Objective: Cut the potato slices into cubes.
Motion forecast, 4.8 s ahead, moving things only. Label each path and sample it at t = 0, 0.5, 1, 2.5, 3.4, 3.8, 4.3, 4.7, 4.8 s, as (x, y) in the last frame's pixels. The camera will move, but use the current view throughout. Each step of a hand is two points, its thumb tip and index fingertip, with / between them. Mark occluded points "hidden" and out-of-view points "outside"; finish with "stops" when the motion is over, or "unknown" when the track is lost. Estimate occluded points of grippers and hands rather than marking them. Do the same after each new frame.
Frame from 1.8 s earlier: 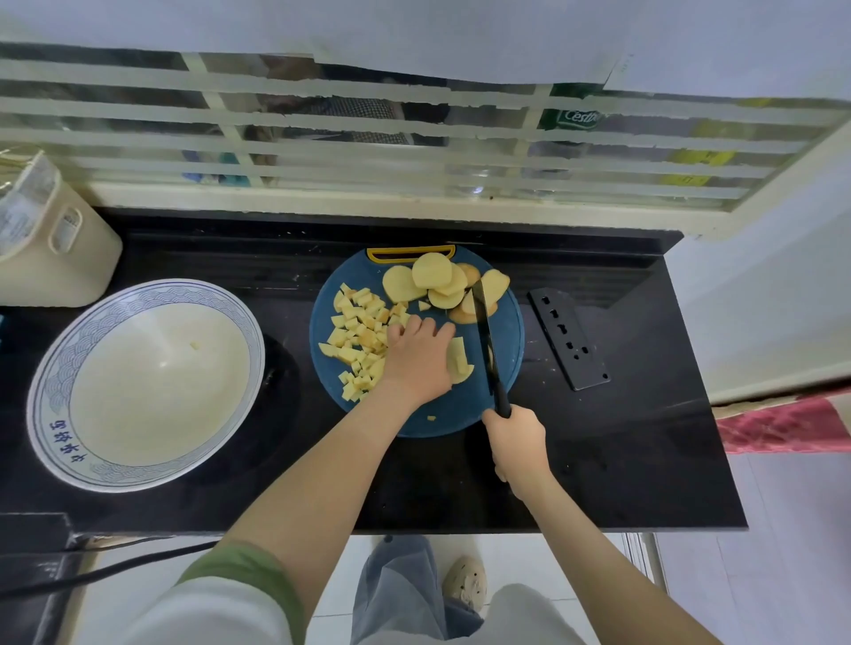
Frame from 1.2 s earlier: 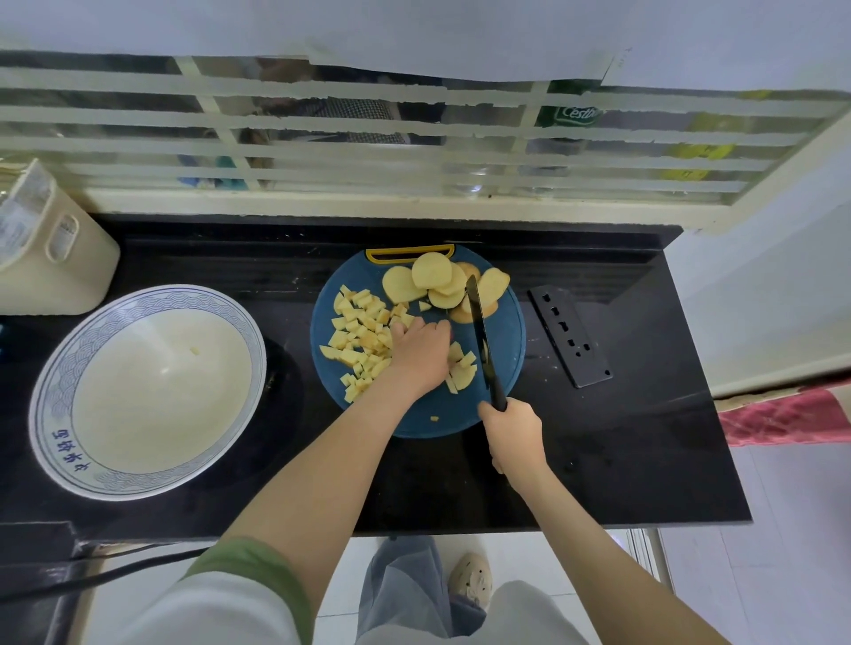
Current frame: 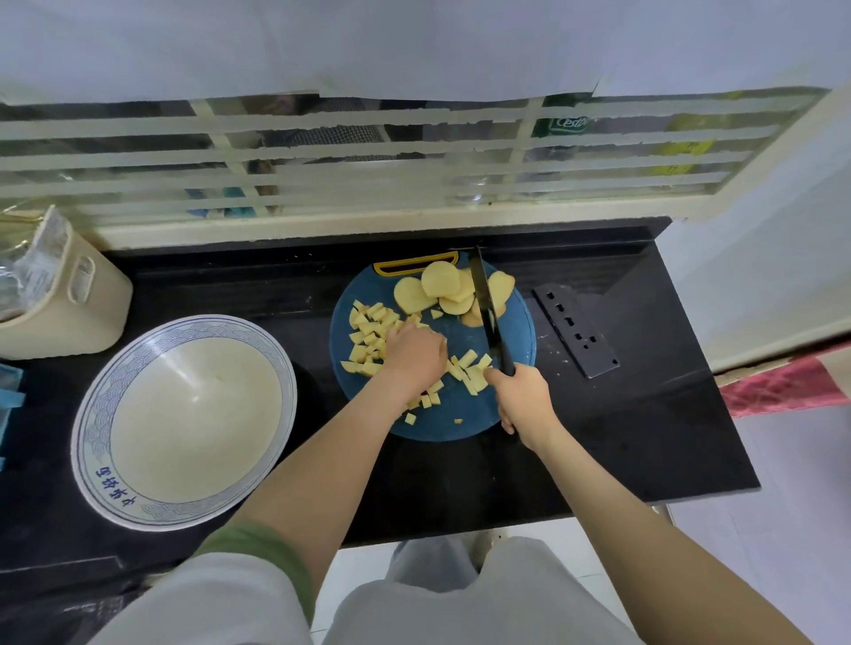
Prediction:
black kitchen knife: (489, 319) (492, 311) (497, 312) (510, 331) (519, 331) (533, 340) (518, 334) stops
bunch of potato cubes: (463, 371) (477, 371) (477, 373) (479, 377) (480, 379) (489, 379) (476, 382) (479, 380) (485, 371)
left hand: (442, 333)/(434, 348) (473, 352)/(463, 332) (455, 340)/(464, 336) (474, 353)/(471, 352) (485, 378)/(468, 347) (481, 369)/(478, 361) (461, 356)/(462, 352) (481, 352)/(458, 330) (495, 368)/(474, 340)
right hand: (487, 370)/(498, 381) (490, 359)/(505, 372) (496, 359)/(512, 372) (506, 378)/(518, 393) (511, 378)/(524, 394) (526, 385)/(535, 402) (510, 379)/(518, 395) (511, 380)/(522, 399) (515, 381)/(524, 400)

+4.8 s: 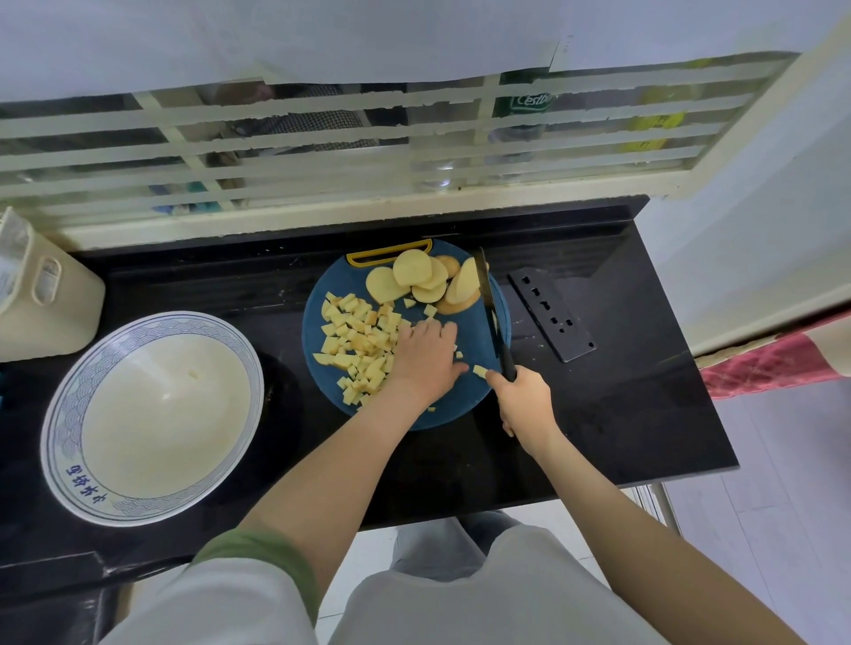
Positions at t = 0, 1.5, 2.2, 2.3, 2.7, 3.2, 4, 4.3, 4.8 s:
black kitchen knife: (493, 323) (501, 314) (490, 305) (491, 300) (490, 278) (482, 274) (508, 359) (498, 373) (490, 371)
small stack of potato slices: (384, 285) (384, 285) (384, 285) (384, 285) (387, 284) (389, 289) (474, 366) (477, 370) (472, 361)
bunch of potato cubes: (457, 359) hidden hidden hidden (397, 355) stops
left hand: (467, 355)/(447, 328) (461, 348)/(454, 319) (441, 353)/(431, 327) (450, 328)/(430, 315) (407, 286)/(389, 256) (389, 276)/(375, 272) (463, 344)/(453, 344) (479, 383)/(460, 348) (475, 372)/(460, 336)
right hand: (487, 368)/(495, 387) (495, 365)/(505, 382) (484, 355)/(491, 370) (485, 349)/(496, 366) (485, 327)/(496, 342) (474, 322)/(488, 337) (499, 404)/(505, 419) (493, 419)/(496, 439) (492, 426)/(490, 439)

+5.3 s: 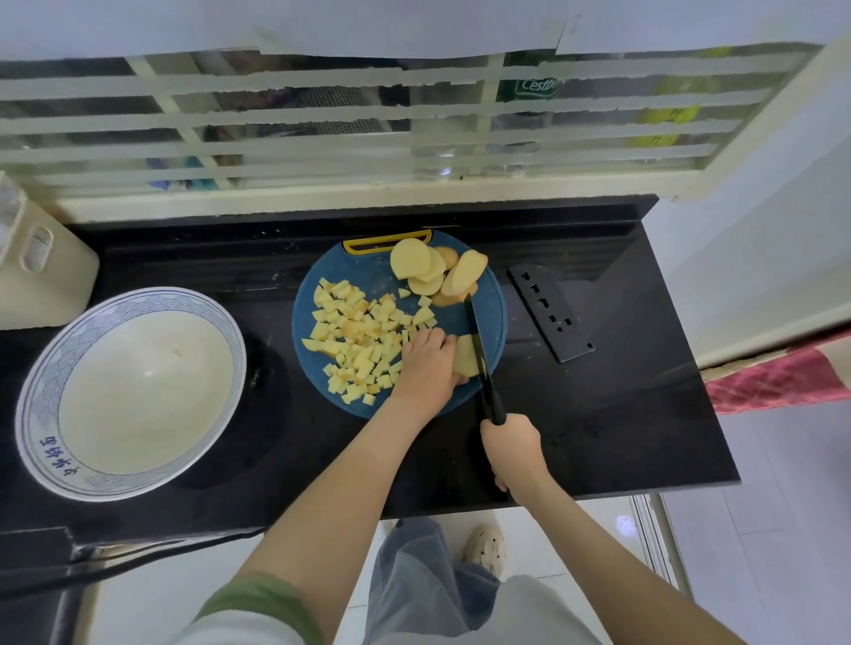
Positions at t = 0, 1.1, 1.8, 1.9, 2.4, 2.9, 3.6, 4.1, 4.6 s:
black kitchen knife: (481, 366) (471, 373) (461, 373) (460, 370) (490, 349) (513, 341) (483, 352) (495, 367) (492, 358)
small stack of potato slices: (464, 355) (464, 355) (466, 352) (465, 352) (471, 349) (482, 339) (469, 345) (478, 341) (474, 326)
left hand: (466, 367)/(454, 329) (446, 348)/(433, 350) (433, 347)/(434, 351) (431, 349)/(433, 352) (447, 343)/(426, 336) (480, 352)/(470, 317) (472, 314)/(485, 314) (482, 326)/(478, 331) (479, 305)/(482, 314)
right hand: (484, 424)/(483, 434) (475, 434)/(472, 446) (467, 430)/(465, 438) (466, 429)/(467, 437) (476, 417)/(479, 426) (508, 399)/(511, 410) (514, 383)/(521, 387) (525, 392)/(531, 388) (534, 387)/(542, 384)

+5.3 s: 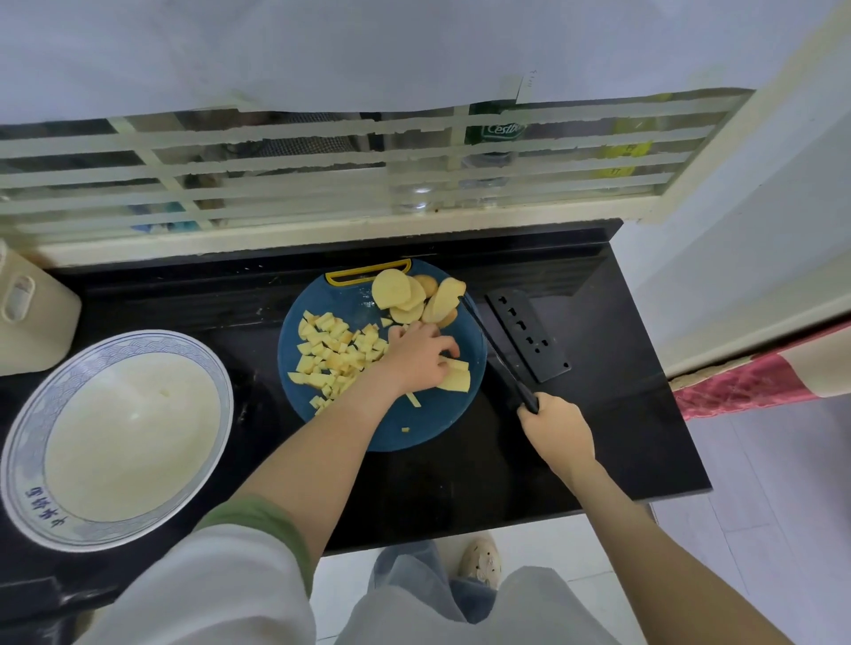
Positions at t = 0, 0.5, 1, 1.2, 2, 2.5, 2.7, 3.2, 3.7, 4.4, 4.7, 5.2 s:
black kitchen knife: (501, 359) (492, 360) (453, 325) (469, 316) (512, 322) (500, 336) (483, 351) (471, 375) (476, 374) (470, 344) (449, 338) (473, 353)
small stack of potato slices: (453, 374) (449, 373) (447, 371) (450, 368) (459, 374) (452, 369) (454, 374) (450, 374) (447, 385) (432, 392) (428, 385) (444, 379)
large pile of potato slices: (418, 297) (418, 297) (418, 297) (418, 297) (418, 297) (418, 297) (418, 297) (418, 297) (418, 297) (415, 298) (403, 298) (380, 299)
left hand: (446, 359)/(458, 351) (429, 350)/(439, 345) (428, 347)/(438, 335) (428, 345)/(435, 337) (455, 357)/(461, 339) (455, 378)/(452, 341) (459, 386)/(450, 332) (451, 386)/(441, 342) (448, 396)/(429, 350) (431, 404)/(415, 358) (428, 397)/(413, 349) (444, 391)/(429, 346)
right hand: (523, 405)/(523, 417) (501, 388)/(500, 402) (459, 372)/(463, 375) (469, 362)/(470, 365) (506, 364)/(503, 361) (495, 380)/(491, 390) (490, 402)/(486, 404) (476, 425)/(474, 427) (483, 421)/(479, 430) (471, 393)/(465, 396) (458, 386)/(453, 396) (476, 405)/(470, 413)

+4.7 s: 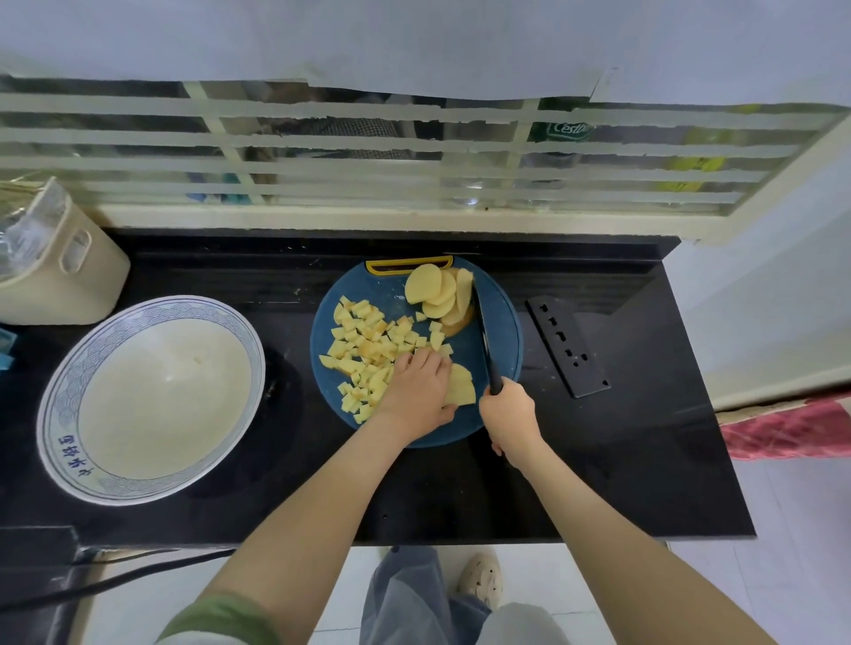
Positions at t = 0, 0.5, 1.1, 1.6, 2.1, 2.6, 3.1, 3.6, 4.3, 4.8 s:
black kitchen knife: (485, 339) (510, 357) (496, 370) (499, 347) (487, 365) (489, 346) (483, 364) (481, 340) (476, 350) (473, 360)
small stack of potato slices: (459, 386) (475, 381) (479, 368) (478, 368) (473, 366) stops
large pile of potato slices: (441, 294) (418, 292) stops
left hand: (458, 398)/(447, 347) (474, 394)/(464, 346) (479, 379)/(469, 336) (479, 378)/(470, 336) (474, 379)/(466, 341) (473, 380)/(465, 339) (469, 376)/(461, 349) (468, 378)/(461, 348) (465, 377)/(454, 359) (460, 374)/(454, 349)
right hand: (490, 391)/(484, 400) (507, 412)/(500, 419) (500, 422)/(487, 428) (499, 400)/(490, 408) (492, 422)/(480, 430) (490, 400)/(483, 409) (487, 424)/(477, 426) (483, 397)/(475, 403) (481, 410)/(474, 413) (476, 414)/(468, 424)

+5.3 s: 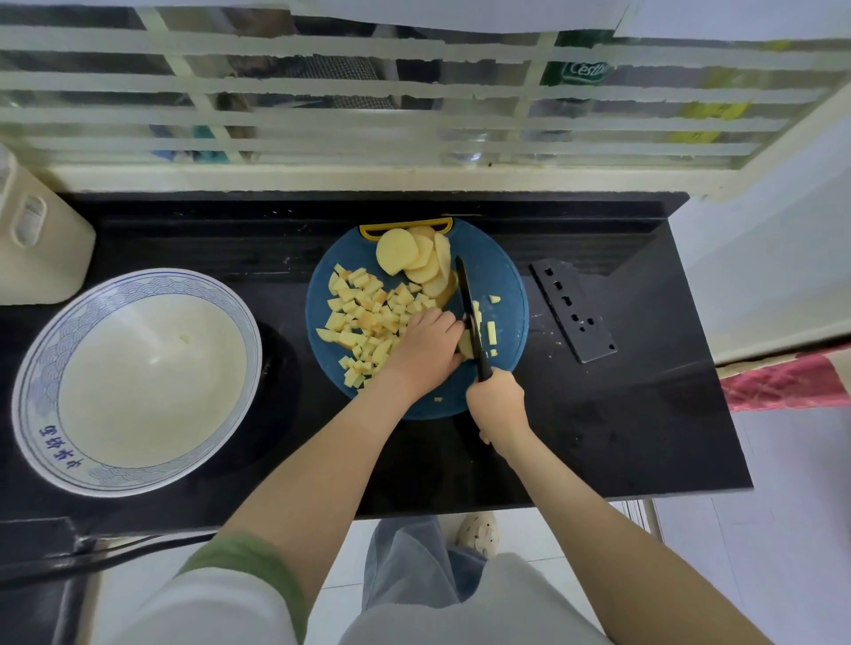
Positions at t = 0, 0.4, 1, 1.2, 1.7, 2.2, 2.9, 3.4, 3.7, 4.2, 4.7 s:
black kitchen knife: (472, 323) (478, 324) (484, 307) (481, 310) (474, 310) (481, 332) (468, 344) (468, 343) (459, 352) (476, 358) (472, 345)
small stack of potato slices: (469, 340) (470, 340) (469, 327) (462, 328) (456, 327) (496, 324) (476, 313) (476, 325) stops
left hand: (452, 366)/(451, 341) (464, 354)/(444, 340) (455, 314)/(453, 312) (447, 307)/(441, 297) (425, 316)/(424, 297) (492, 313)/(495, 300) (457, 308)/(455, 306) (453, 328)/(446, 284) (431, 306)/(403, 266) (464, 307)/(453, 272) (425, 284)/(408, 262)
right hand: (481, 385)/(473, 389) (478, 379)/(474, 391) (487, 366)/(483, 375) (499, 364)/(489, 373) (515, 361)/(509, 342) (527, 355)/(521, 335) (529, 370)/(518, 355) (514, 351)/(503, 338) (514, 364)/(505, 352) (523, 369)/(516, 351) (532, 369)/(529, 356)

